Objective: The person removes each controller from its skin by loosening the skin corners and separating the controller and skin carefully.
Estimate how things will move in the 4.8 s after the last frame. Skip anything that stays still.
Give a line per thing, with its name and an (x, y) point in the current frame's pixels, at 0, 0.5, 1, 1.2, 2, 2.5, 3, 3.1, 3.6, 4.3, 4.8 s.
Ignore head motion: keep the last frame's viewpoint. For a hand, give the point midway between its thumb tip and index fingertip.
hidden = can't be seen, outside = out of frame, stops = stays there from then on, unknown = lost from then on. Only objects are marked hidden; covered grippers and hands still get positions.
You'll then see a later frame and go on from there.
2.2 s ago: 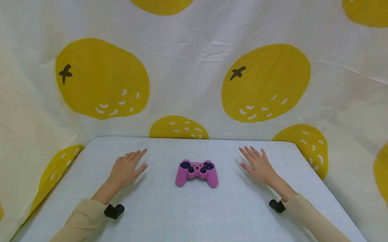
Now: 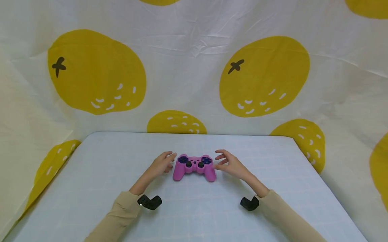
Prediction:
left hand: (172, 154) (177, 157) (177, 157) (177, 158) (178, 159) (178, 159) (179, 157) stops

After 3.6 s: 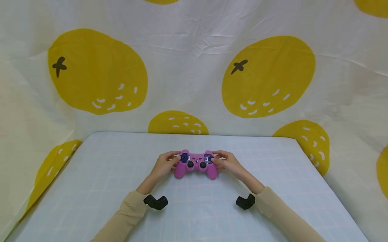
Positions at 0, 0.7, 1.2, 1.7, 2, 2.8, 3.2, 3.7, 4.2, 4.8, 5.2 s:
right hand: (212, 157) (211, 157) (212, 157) (213, 156) (213, 156) (214, 156) (215, 156) (215, 155) (213, 153) (205, 153) (204, 155)

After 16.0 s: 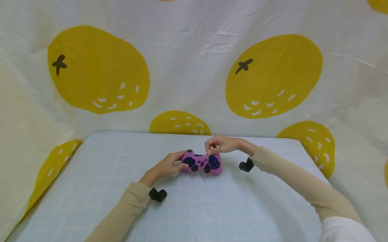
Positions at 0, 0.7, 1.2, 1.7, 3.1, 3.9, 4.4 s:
right hand: (208, 156) (210, 156) (211, 157) (212, 158) (217, 165) (219, 169) (220, 171)

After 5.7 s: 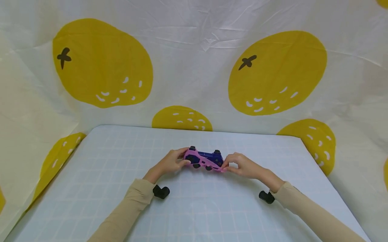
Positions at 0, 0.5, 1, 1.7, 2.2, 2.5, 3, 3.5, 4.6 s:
right hand: (223, 171) (222, 169) (223, 165) (225, 163) (224, 163) (223, 164) (223, 166) (224, 168) (224, 165)

